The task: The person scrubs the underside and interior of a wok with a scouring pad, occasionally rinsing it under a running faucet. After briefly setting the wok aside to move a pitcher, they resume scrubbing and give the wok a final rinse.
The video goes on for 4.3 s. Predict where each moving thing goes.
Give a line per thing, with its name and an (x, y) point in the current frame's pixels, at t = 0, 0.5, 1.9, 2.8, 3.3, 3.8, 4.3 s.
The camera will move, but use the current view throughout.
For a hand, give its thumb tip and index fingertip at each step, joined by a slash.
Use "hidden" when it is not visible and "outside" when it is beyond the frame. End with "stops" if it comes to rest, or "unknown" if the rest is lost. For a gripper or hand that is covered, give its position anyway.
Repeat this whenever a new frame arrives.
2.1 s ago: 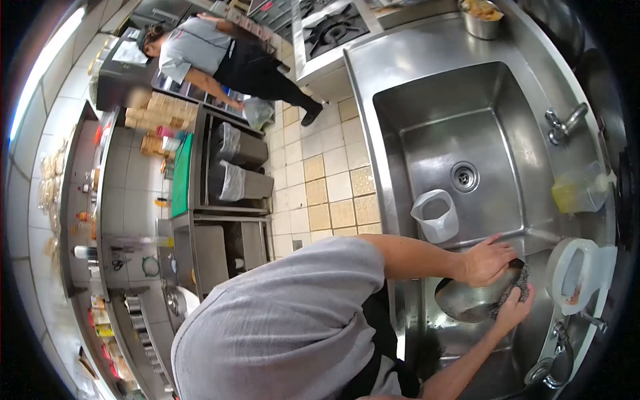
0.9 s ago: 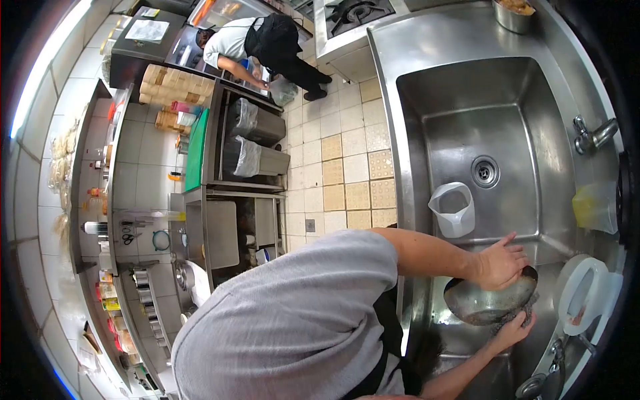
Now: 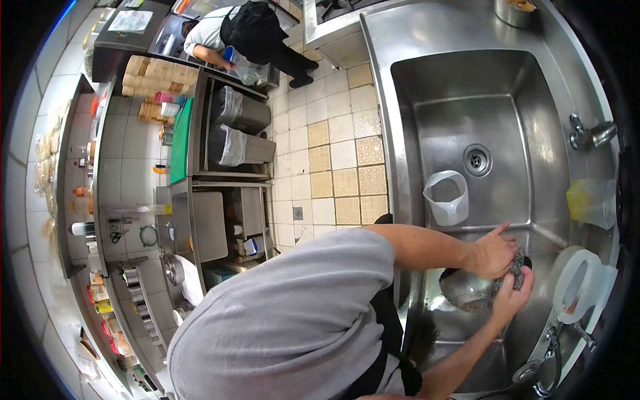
round metal wok: (478, 283) (500, 277) (506, 279) (510, 286) (508, 284) (508, 285) (509, 277)
gray steel scouring pad: (511, 274) (525, 273) (525, 288) (503, 294) (515, 283) (517, 285) (501, 302)
left hand: (510, 265)/(517, 254) (515, 249)/(521, 239) (540, 262)/(548, 238) (536, 272)/(543, 268) (537, 265)/(543, 264) (537, 267)/(543, 265) (535, 256)/(542, 259)
right hand: (515, 278)/(526, 270) (520, 280)/(528, 276) (515, 289)/(523, 295) (495, 292)/(503, 298) (506, 292)/(515, 299) (506, 286)/(517, 294) (493, 300)/(499, 305)

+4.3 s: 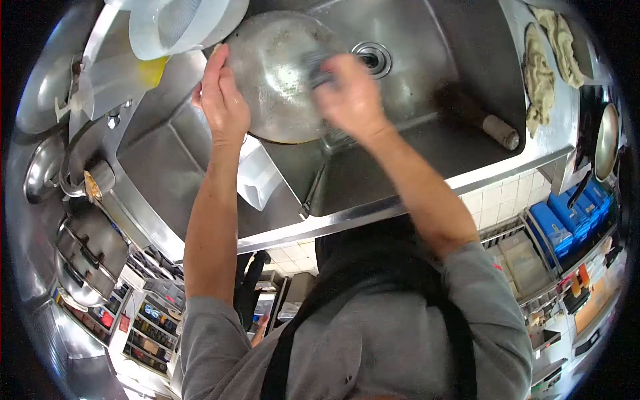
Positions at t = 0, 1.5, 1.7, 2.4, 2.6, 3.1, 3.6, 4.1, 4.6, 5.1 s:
round metal wok: (284, 78) (287, 95) (285, 95) (276, 91) (276, 91) (283, 86) (290, 85) (289, 86) (287, 88) (363, 87)
gray steel scouring pad: (320, 70) (315, 131) (256, 115) (318, 38) (348, 72) (327, 50) (354, 119) (353, 111) (311, 61) (394, 52)
left hand: (227, 74)/(229, 52) (233, 103)/(231, 77) (234, 107)/(228, 79) (229, 109)/(226, 82) (229, 109)/(224, 82) (229, 112)/(224, 82) (228, 105)/(225, 76) (230, 106)/(227, 79) (222, 103)/(218, 84) (328, 69)/(323, 60)
right hand: (321, 87)/(327, 67) (319, 141)/(320, 125) (274, 123)/(268, 108) (300, 21)/(310, 15) (334, 55)/(343, 46) (313, 36)/(318, 20) (356, 111)/(358, 99) (352, 104)/(357, 92) (309, 70)/(316, 51) (402, 74)/(404, 50)

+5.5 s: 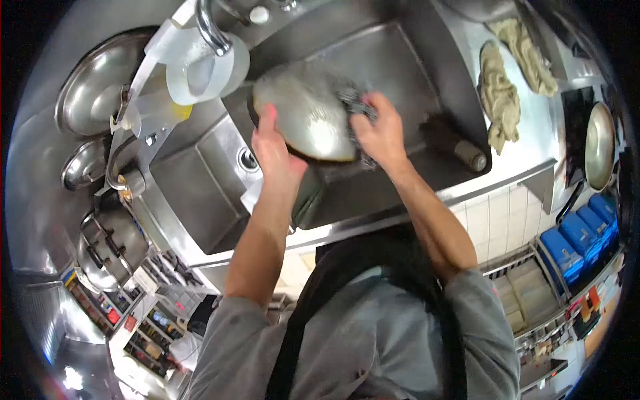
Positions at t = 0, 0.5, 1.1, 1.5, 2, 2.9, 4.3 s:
round metal wok: (308, 112) (294, 130) (294, 149) (302, 154) (299, 153) (299, 154) (324, 159)
gray steel scouring pad: (358, 115) (356, 127) (302, 90) (334, 108) (312, 104) (339, 114) (354, 131)
left hand: (269, 107)/(280, 98) (248, 134)/(261, 122) (253, 172)/(232, 164) (294, 166)/(256, 147) (300, 169)/(249, 149) (299, 170)/(244, 151) (321, 170)/(313, 155)
right hand: (357, 116)/(362, 102) (351, 117)/(354, 112) (289, 87)/(296, 75) (327, 109)/(342, 97) (305, 107)/(308, 95) (330, 116)/(339, 105) (350, 129)/(354, 108)

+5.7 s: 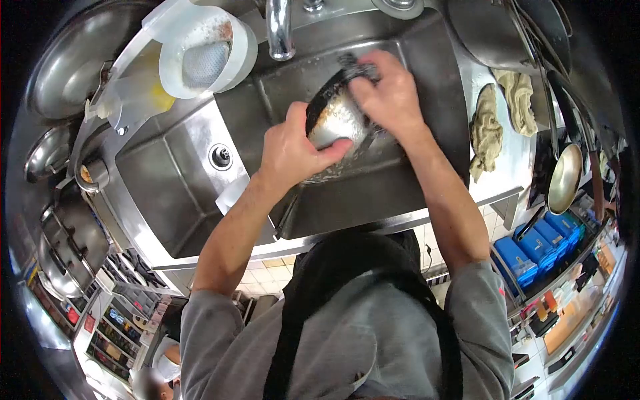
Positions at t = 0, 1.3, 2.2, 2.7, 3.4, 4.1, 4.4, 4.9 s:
round metal wok: (338, 120) (343, 119) (330, 101) (312, 141) (289, 157) (286, 156) (282, 161) (280, 169)
gray steel scouring pad: (359, 72) (328, 102) (368, 118) (357, 111) (305, 147) (310, 162) (282, 113) (260, 112)
left hand: (346, 148)/(309, 116) (293, 83)/(338, 76) (282, 66)/(302, 61) (260, 122)/(278, 116) (263, 158)/(253, 137) (258, 156)/(253, 135) (260, 162)/(251, 136) (253, 162)/(251, 136)
right hand: (357, 79)/(363, 60) (340, 112)/(341, 93) (367, 130)/(375, 112) (354, 107)/(356, 101) (310, 158)/(312, 143) (312, 165)/(315, 152) (283, 124)/(288, 110) (266, 125)/(269, 109)

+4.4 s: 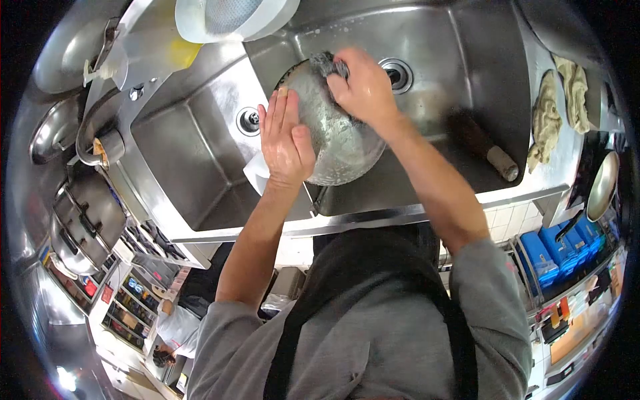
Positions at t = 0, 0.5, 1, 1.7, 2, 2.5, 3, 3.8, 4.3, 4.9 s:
round metal wok: (330, 123) (330, 127) (328, 122) (329, 121) (332, 121) (331, 119) (332, 120) (377, 130) (338, 115) (338, 133)
gray steel scouring pad: (330, 67) (305, 60) (362, 114) (381, 145) (325, 46) (383, 90) (376, 81) (328, 111) (439, 149) (506, 151)
left hand: (302, 123)/(291, 93) (294, 123)/(292, 93) (296, 116)/(291, 87) (294, 114)/(290, 87) (297, 114)/(289, 85) (296, 109)/(288, 85) (293, 109)/(286, 84) (308, 115)/(309, 94) (326, 96)/(297, 72) (324, 104)/(309, 80)
right hand: (331, 80)/(337, 65) (310, 80)/(314, 62) (359, 122)/(365, 106) (381, 138)/(385, 124) (318, 55)/(323, 39) (376, 71)/(378, 68) (376, 69)/(381, 59) (350, 132)/(348, 99) (438, 158)/(441, 137) (515, 160)/(525, 140)

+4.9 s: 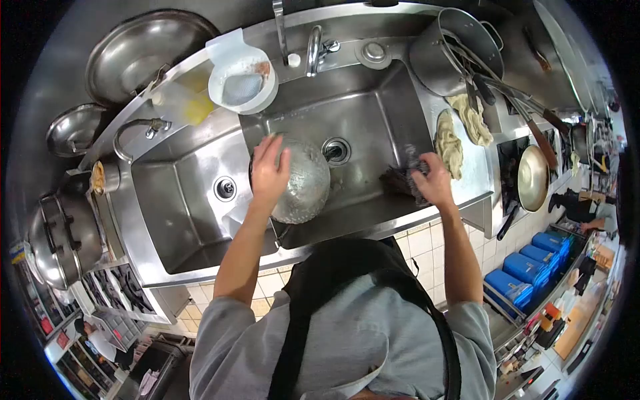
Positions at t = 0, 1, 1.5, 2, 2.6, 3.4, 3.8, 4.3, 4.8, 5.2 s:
round metal wok: (296, 180) (306, 190) (306, 190) (306, 190) (319, 185) (336, 121) (317, 144) (299, 138) (295, 128) (312, 149)
gray steel scouring pad: (416, 175) (467, 158) stops
left hand: (288, 151)/(281, 138) (332, 38)/(337, 36) (318, 91)/(319, 84) (273, 171)/(262, 163) (305, 203)/(283, 195) (332, 82)/(325, 90) (290, 121)/(295, 117) (260, 126)/(274, 118) (259, 126)/(266, 118) (286, 129)/(289, 125)
right hand: (416, 172)/(421, 158) (459, 172)/(463, 165) (405, 183)/(406, 175) (394, 199)/(392, 189) (366, 187)/(365, 181) (349, 126)/(356, 107) (317, 120)/(318, 103) (301, 152)/(297, 131) (302, 112)/(302, 106) (288, 112)/(289, 111)

